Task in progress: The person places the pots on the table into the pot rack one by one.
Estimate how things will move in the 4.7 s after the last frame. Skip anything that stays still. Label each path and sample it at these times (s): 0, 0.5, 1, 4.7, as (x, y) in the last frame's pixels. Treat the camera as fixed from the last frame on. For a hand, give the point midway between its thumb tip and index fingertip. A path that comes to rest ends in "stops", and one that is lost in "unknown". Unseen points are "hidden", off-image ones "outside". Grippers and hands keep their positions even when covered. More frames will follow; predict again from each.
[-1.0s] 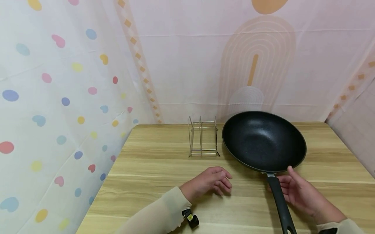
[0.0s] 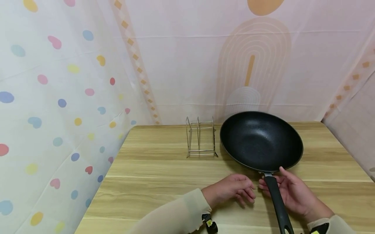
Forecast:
left hand: (244, 185) (254, 191) (264, 196) unknown

